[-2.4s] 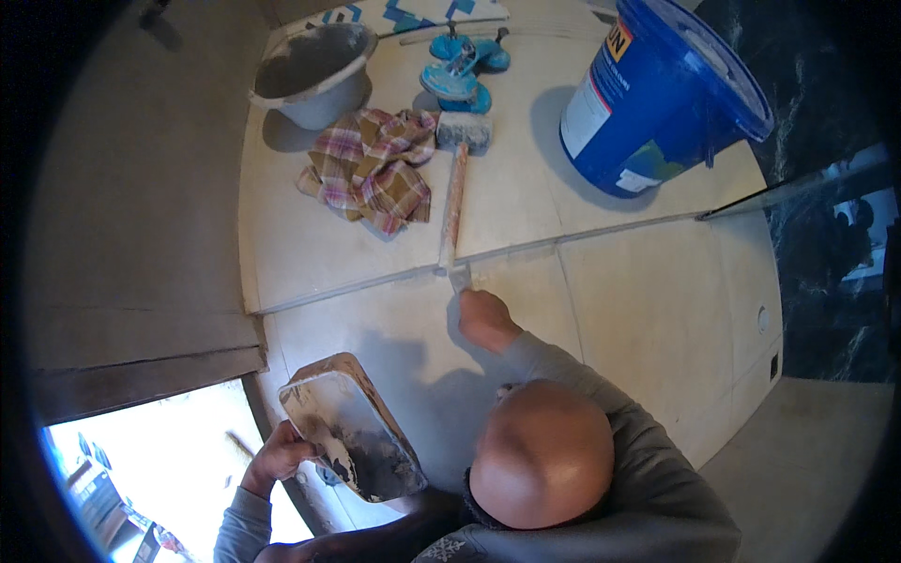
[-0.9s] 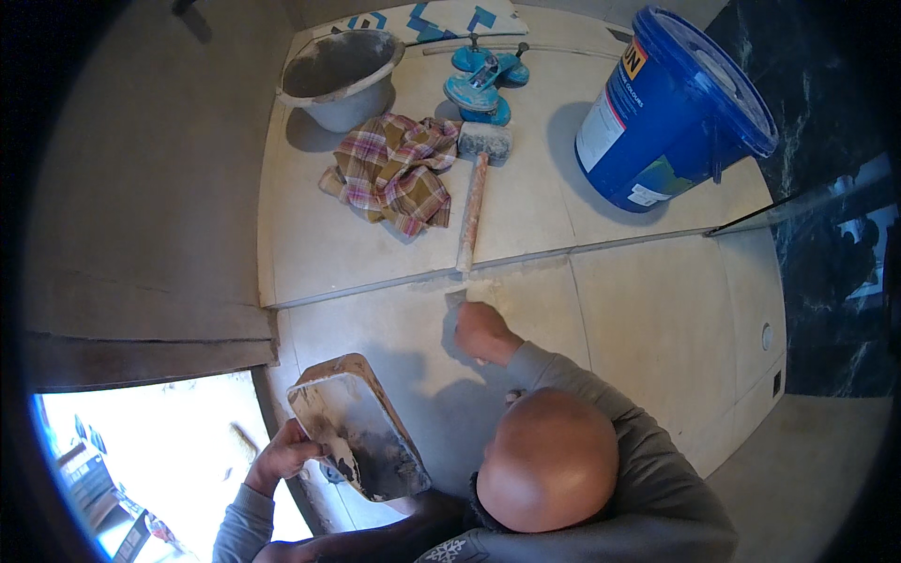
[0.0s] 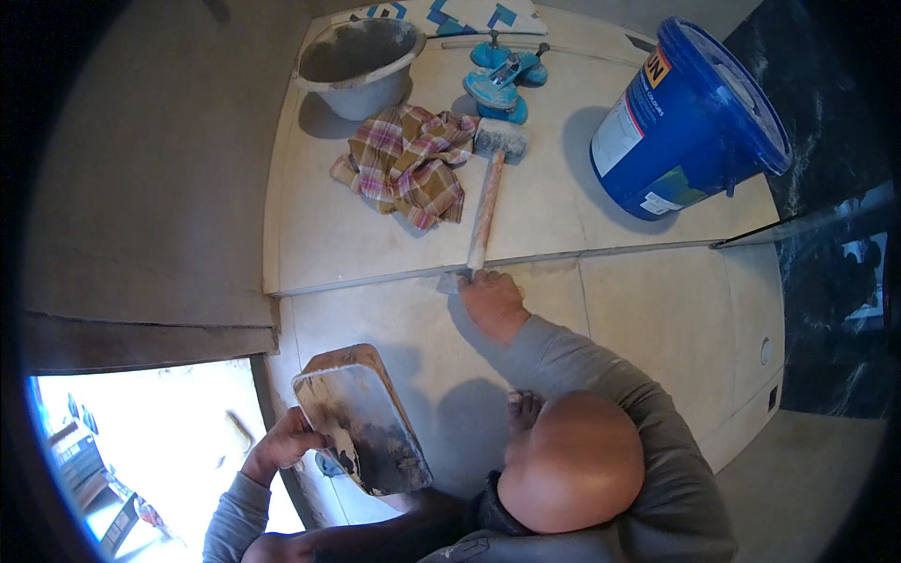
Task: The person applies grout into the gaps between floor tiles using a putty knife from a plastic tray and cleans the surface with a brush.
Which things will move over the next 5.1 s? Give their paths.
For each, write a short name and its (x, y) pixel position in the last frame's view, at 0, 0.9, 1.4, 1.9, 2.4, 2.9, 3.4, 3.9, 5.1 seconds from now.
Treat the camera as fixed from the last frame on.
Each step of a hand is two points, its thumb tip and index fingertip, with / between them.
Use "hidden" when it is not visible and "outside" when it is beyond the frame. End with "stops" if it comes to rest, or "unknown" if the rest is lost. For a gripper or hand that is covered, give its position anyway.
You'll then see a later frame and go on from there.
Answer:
rectangular plastic grout tray: (360, 421) (363, 423) (362, 423) (362, 417) (365, 422) (365, 420) (363, 430) (347, 394) (361, 382)
putty knife: (459, 284) (472, 292) (458, 287) (517, 279) (575, 274) (560, 273) (434, 286) (463, 317) (423, 349)
left hand: (328, 444)/(343, 422) (329, 446)/(342, 420) (329, 449)/(339, 417) (328, 442)/(341, 419) (329, 443)/(342, 415) (331, 443)/(345, 421) (327, 448)/(342, 429) (315, 412)/(322, 384) (309, 384)/(335, 381)
right hand: (475, 296)/(476, 290) (475, 319)/(479, 300) (472, 303)/(471, 296) (531, 290)/(530, 283) (579, 288)/(576, 285) (566, 284)/(568, 284) (452, 298)/(452, 295) (472, 314)/(469, 324) (458, 348)/(424, 345)

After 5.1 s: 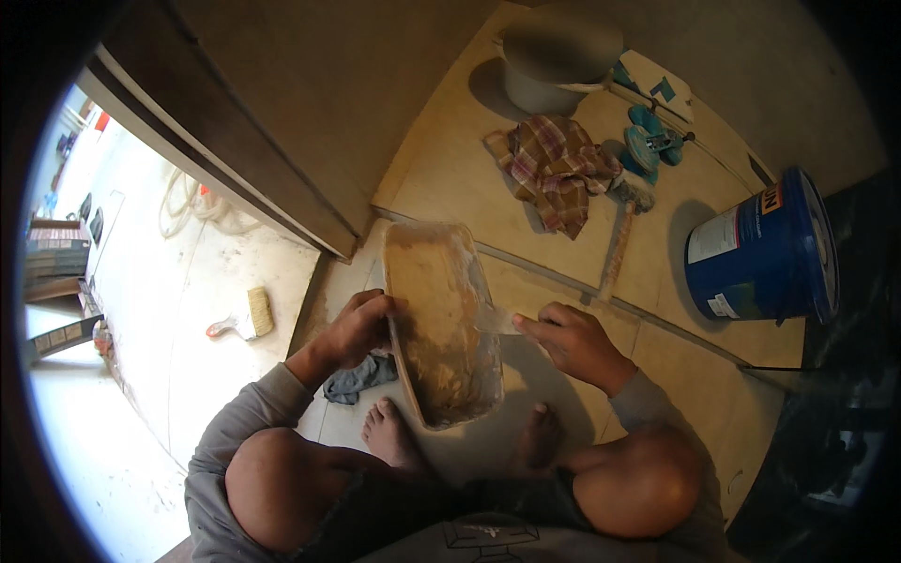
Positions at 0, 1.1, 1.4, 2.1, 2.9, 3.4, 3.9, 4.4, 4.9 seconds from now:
rectangular plastic grout tray: (442, 325) (489, 262) (449, 277) (406, 375) (422, 394) stops
putty knife: (512, 324) (531, 311) (534, 292) (511, 290) (513, 288) (499, 294) (506, 296) (541, 297) (516, 303)
left hand: (395, 300)/(412, 312) (494, 315)/(454, 270) (451, 305)/(426, 282) (380, 396)/(374, 374) (396, 418)/(392, 395) stops
right hand: (540, 337)/(517, 320) (531, 284)/(518, 279) (550, 292)/(533, 288) (508, 309)/(517, 297) (509, 308)/(513, 294) (497, 306)/(502, 293) (506, 317)/(509, 298) (541, 315)/(544, 302) (518, 319)/(520, 307)

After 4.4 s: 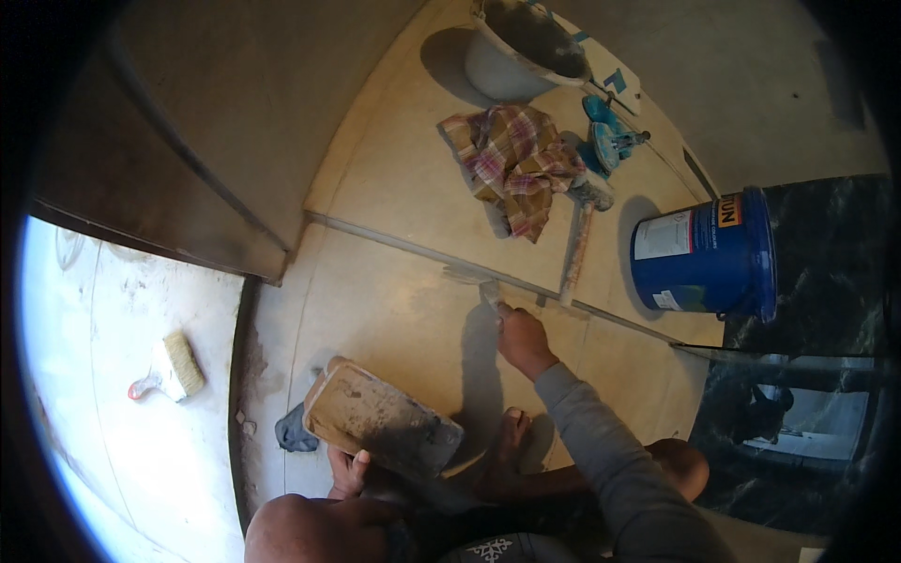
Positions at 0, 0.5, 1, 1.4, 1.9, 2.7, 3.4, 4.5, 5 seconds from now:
putty knife: (496, 301) (473, 311) (495, 294) (507, 305) (436, 284) (450, 286) (463, 288) (438, 280) (404, 277)
right hand: (498, 321)/(498, 306) (477, 330)/(476, 314) (515, 309)/(504, 295) (515, 322)/(509, 311) (424, 303)/(434, 288) (442, 313)/(448, 302) (481, 309)/(474, 288) (430, 303)/(435, 302) (399, 303)/(406, 295)

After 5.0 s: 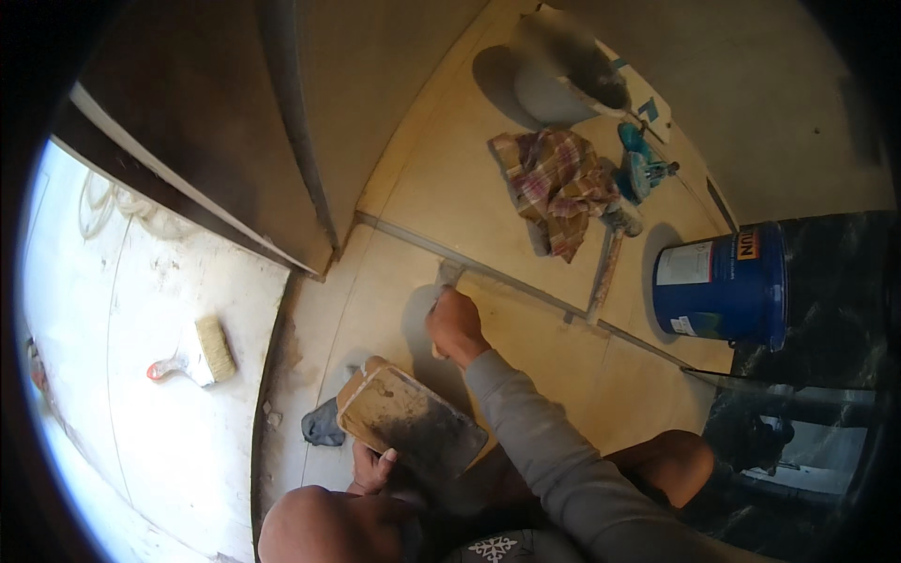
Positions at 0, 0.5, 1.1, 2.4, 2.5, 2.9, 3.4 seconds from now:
putty knife: (445, 286) (450, 306) (443, 281) (496, 300) (461, 282) (520, 304) (438, 270)
right hand: (438, 311)/(444, 303) (445, 317)/(450, 314) (436, 304)/(439, 304) (516, 313)/(502, 302) (487, 302)/(475, 292) (536, 315)/(531, 313) (458, 289)/(458, 288)

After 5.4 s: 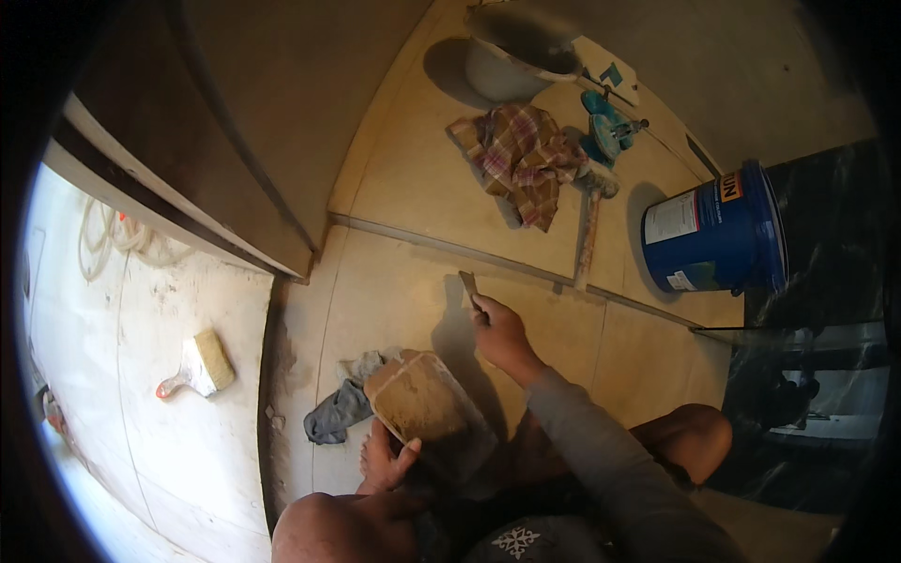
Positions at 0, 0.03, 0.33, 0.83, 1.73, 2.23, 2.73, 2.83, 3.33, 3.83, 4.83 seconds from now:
rectangular plastic grout tray: (431, 414) (429, 417) (425, 422) (421, 420) (449, 415) (449, 415) (449, 415) (449, 415) (434, 387) (418, 353) (440, 353)
putty knife: (473, 296) (462, 285) (445, 274) (459, 272) (425, 278) (474, 311) (491, 333) (512, 369) (502, 372) (493, 342) (516, 337)
left hand: (415, 446)/(394, 418) (417, 451)/(395, 422) (413, 461)/(387, 431) (410, 457)/(387, 432) (434, 454)/(409, 428) (400, 280)/(396, 262) (394, 285)/(385, 264) (407, 329)/(386, 310) (417, 370)/(406, 355) (404, 333)/(396, 316) (413, 332)/(406, 312)
right hand: (473, 312)/(472, 295) (470, 306)/(470, 288) (434, 301)/(440, 288) (476, 287)/(472, 282) (428, 292)/(428, 278) (482, 333)/(479, 314) (497, 353)/(493, 333) (508, 362)/(503, 344) (512, 382)/(500, 359) (516, 345)/(499, 336) (523, 337)/(525, 350)

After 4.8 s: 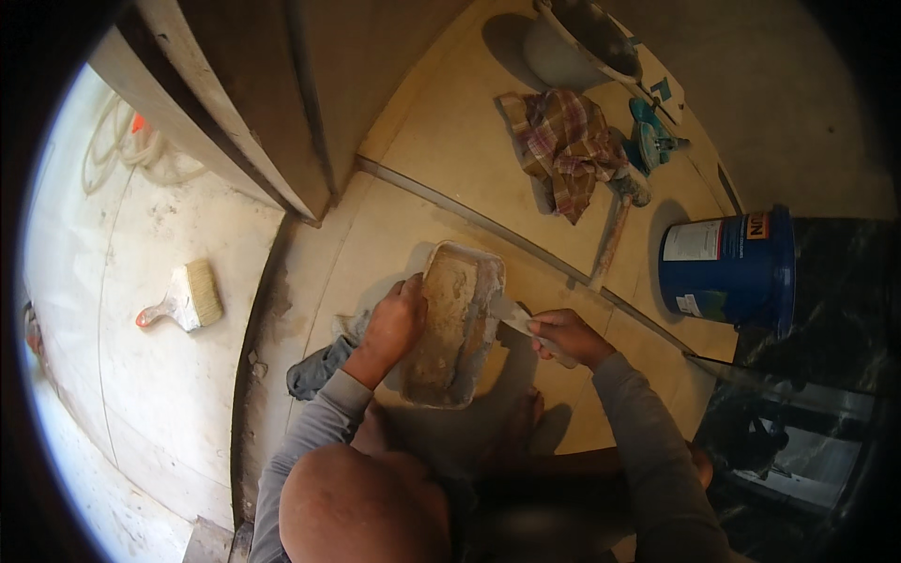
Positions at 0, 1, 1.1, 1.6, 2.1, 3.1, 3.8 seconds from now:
rectangular plastic grout tray: (453, 325) (484, 350) stops
putty knife: (527, 324) (501, 244) (478, 233) (475, 220) (467, 216) (426, 201) (426, 201)
left hand: (424, 297)/(420, 275) (432, 352)/(419, 327) (408, 394)/(397, 372) (415, 418)/(398, 398) (411, 417)/(393, 395) stops
right hand: (533, 325)/(532, 339) (511, 265)/(516, 258) (493, 257)/(493, 240) (493, 237)/(485, 221) (482, 228)/(476, 217) (441, 214)/(439, 206) (439, 217)/(437, 213)

